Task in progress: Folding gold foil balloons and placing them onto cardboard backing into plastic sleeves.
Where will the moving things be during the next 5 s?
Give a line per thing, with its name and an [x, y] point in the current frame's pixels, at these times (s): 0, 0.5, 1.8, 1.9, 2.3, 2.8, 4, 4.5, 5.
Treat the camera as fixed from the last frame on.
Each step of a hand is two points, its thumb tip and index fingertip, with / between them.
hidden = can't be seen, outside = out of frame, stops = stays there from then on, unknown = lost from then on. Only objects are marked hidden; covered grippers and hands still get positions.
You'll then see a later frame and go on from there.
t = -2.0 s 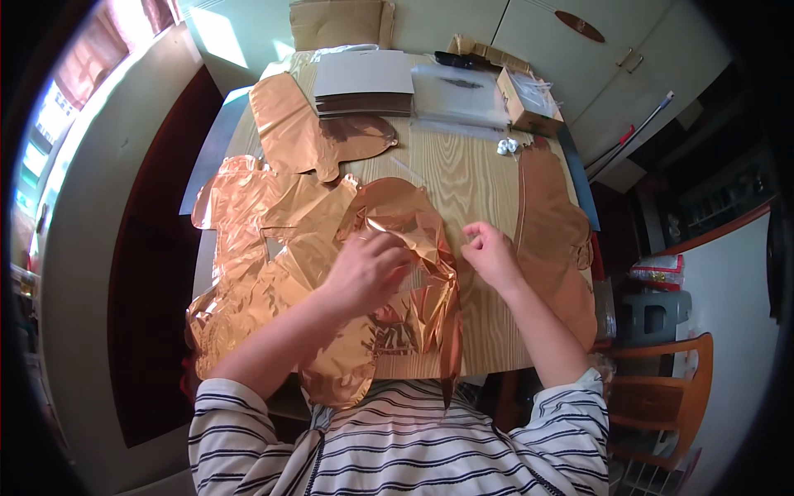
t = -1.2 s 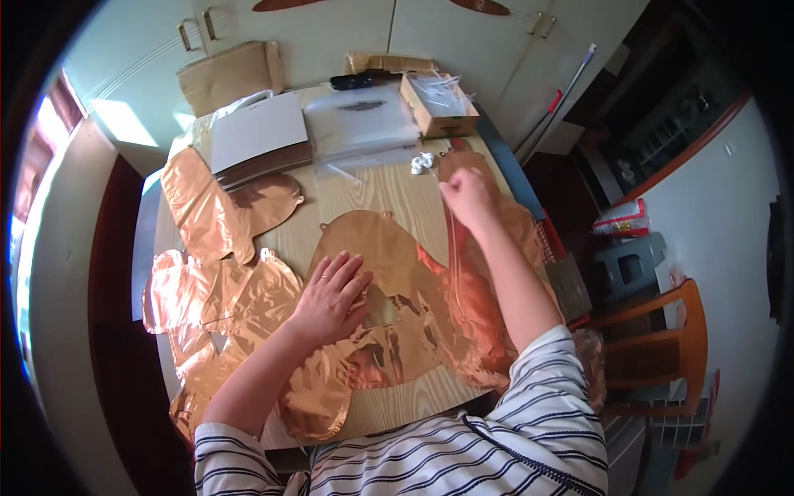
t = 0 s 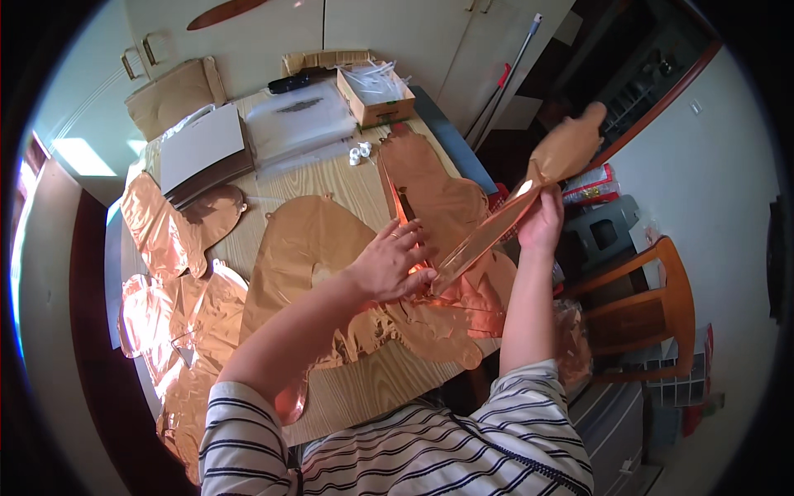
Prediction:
long gold foil balloon: [521, 205] [639, 257] [288, 310] [290, 311] [228, 325] stops
branched gold foil letter balloon: [176, 229] [176, 229] [176, 229] [176, 229] [176, 229] [173, 226] [179, 227] [181, 226] [93, 187]
left hand: [428, 271]/[426, 253] [416, 282]/[416, 265] [253, 203]/[255, 191] [233, 220]/[233, 205] [213, 275]/[209, 265] [197, 250]/[198, 252] [188, 243]/[181, 233] [168, 222]/[166, 216] unknown
right hand: [552, 185]/[547, 181] [669, 204]/[666, 196] [338, 257]/[335, 230] [340, 257]/[338, 230] [261, 249]/[260, 242] [219, 256]/[215, 251] [210, 251]/[208, 249] [209, 253]/[205, 230] [207, 248]/[205, 214]

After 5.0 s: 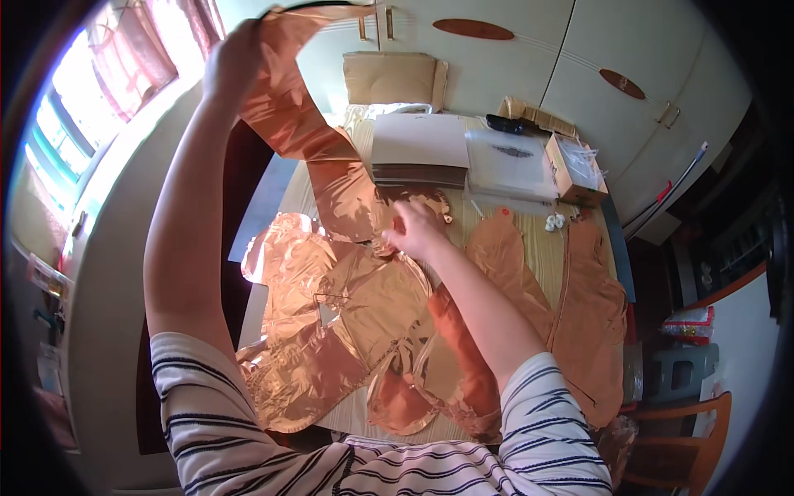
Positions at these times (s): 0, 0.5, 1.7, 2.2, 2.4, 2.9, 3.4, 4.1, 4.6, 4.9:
branched gold foil letter balloon: [292, 112] [371, 157] [479, 304] [479, 335] [475, 337] [484, 351] [487, 365] [472, 364] [481, 369] [484, 367]
left hand: [259, 32]/[260, 28] [351, 155]/[356, 141] [395, 273]/[398, 260] [421, 373]/[435, 352] [429, 360]/[440, 339] [432, 356]/[445, 341] [427, 395]/[443, 370] [405, 400]/[422, 372] [439, 380]/[453, 355] [464, 397]/[480, 378]
right hand: [389, 233]/[399, 202] [366, 112]/[366, 100] [513, 380]/[516, 366] [477, 419]/[478, 406] [477, 419]/[479, 408] [461, 468]/[473, 463] [515, 439]/[511, 433] stops

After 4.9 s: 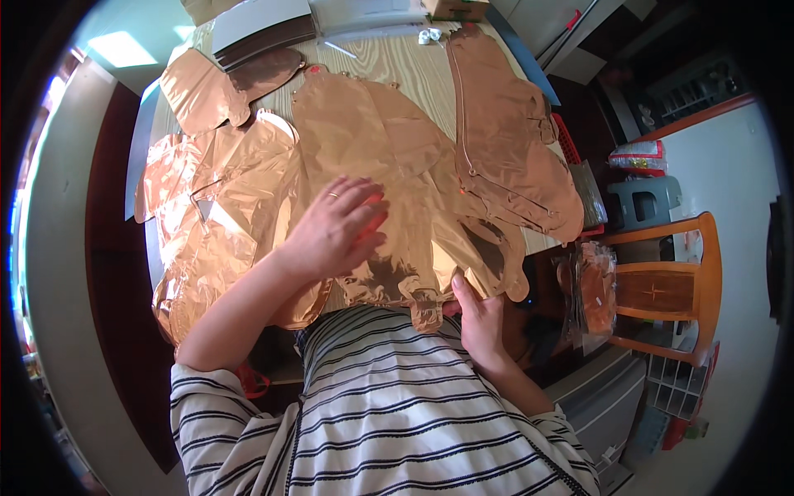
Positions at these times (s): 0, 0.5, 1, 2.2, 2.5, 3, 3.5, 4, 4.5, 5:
branched gold foil letter balloon: [387, 192] [380, 183] [371, 188] [377, 183] [377, 184] [376, 183] [374, 181] [376, 185] stops
left hand: [375, 235]/[383, 204] [387, 242]/[408, 209] [372, 254]/[410, 203] [370, 253]/[409, 200] [373, 241]/[405, 196] [364, 243]/[410, 200] [374, 232]/[406, 193] [399, 246]/[424, 213] [398, 246]/[419, 217] [403, 265]/[424, 232]
right hand: [459, 276]/[456, 263] [453, 286]/[457, 273] [431, 295]/[430, 281] [417, 271]/[413, 230] [426, 256]/[430, 214] [416, 267]/[421, 215] [407, 279]/[421, 217] [405, 281]/[423, 220] [434, 304]/[428, 263] [436, 286]/[429, 264]

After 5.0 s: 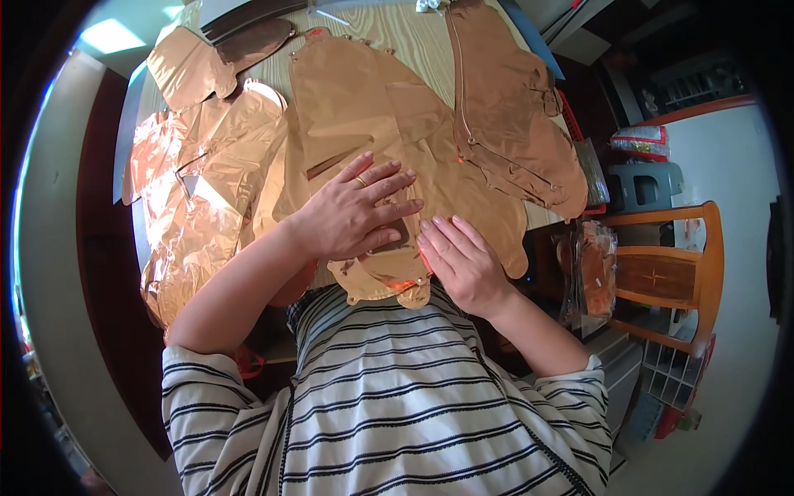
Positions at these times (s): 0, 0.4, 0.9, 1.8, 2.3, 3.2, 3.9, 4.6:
branched gold foil letter balloon: [370, 159] [372, 157] [374, 162] [367, 165] [367, 159] [386, 163] [386, 169] [385, 170]
left hand: [397, 238]/[419, 203] [393, 203]/[406, 171] [348, 164]/[344, 118] [355, 153]/[347, 112] [334, 150]/[328, 111] [383, 161]/[385, 120] [386, 168]/[385, 121] [388, 170]/[387, 122]
right hand: [432, 261]/[425, 237] [432, 262]/[424, 236] [441, 263]/[422, 224] [389, 112]/[384, 92] [395, 129]/[387, 99] [414, 127]/[412, 101] [446, 267]/[450, 262] [431, 229]/[429, 191]

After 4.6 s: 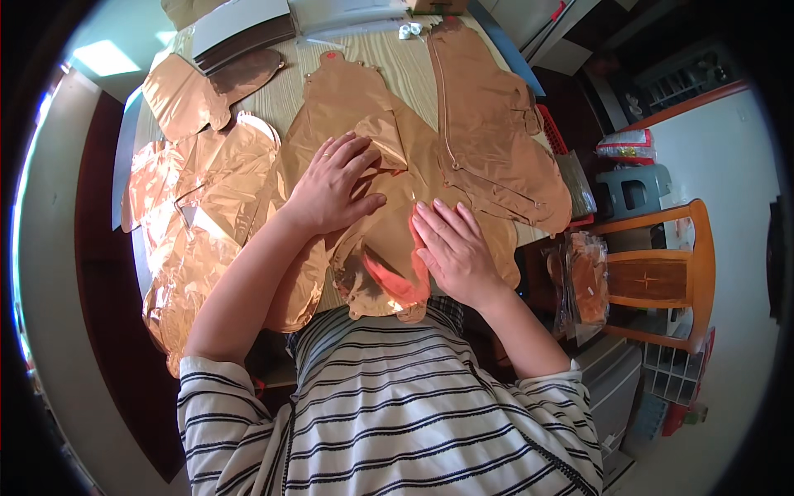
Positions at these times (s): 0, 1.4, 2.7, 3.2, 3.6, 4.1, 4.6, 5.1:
gold foil letter A balloon: [453, 198] [453, 198] [453, 198] [453, 198] [448, 214] [360, 207] [346, 209] [351, 204]
branched gold foil letter balloon: [375, 198] [371, 204] [374, 200] [368, 195] [368, 195] [368, 195] [368, 195] [341, 107]
left hand: [377, 198]/[375, 151] [412, 206]/[399, 145] [412, 202]/[399, 147] [413, 207]/[393, 144] [414, 202]/[390, 140] [396, 194]/[389, 141] [336, 152]/[334, 125] [325, 175]/[311, 141]
right hand: [420, 253]/[417, 217] [428, 276]/[422, 239] [436, 292]/[431, 276] [493, 259]/[490, 274] [505, 252]/[505, 269] [411, 302]/[419, 296] [377, 294]/[388, 287] [395, 172]/[399, 135]

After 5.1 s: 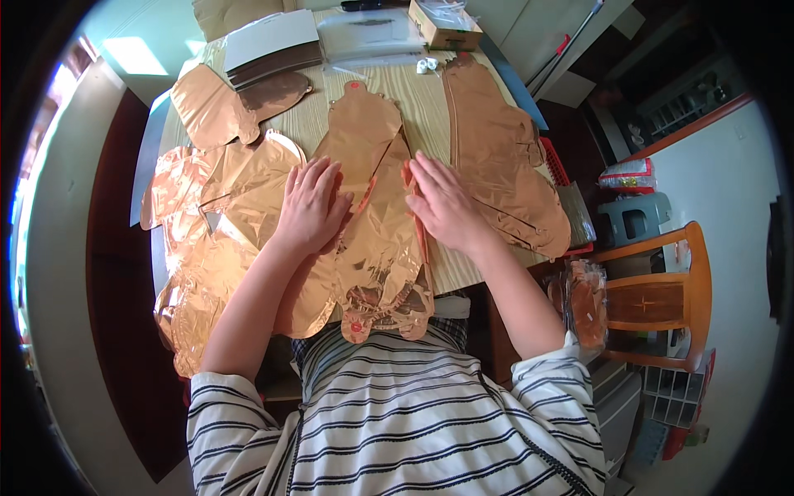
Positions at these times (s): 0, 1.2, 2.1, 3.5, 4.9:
gold foil letter A balloon: [370, 223] [366, 215] [368, 214] [341, 233] [376, 223]
branched gold foil letter balloon: [363, 134] [362, 129] [366, 114] [357, 142] [359, 140]
left hand: [346, 196]/[335, 164] [364, 192]/[357, 157] [405, 156]/[409, 129] [297, 341]/[306, 348] [353, 254]/[355, 209]
right hand: [410, 197]/[415, 164] [395, 221]/[398, 170] [404, 259]/[403, 204] [417, 291]/[400, 246] [437, 272]/[420, 252]

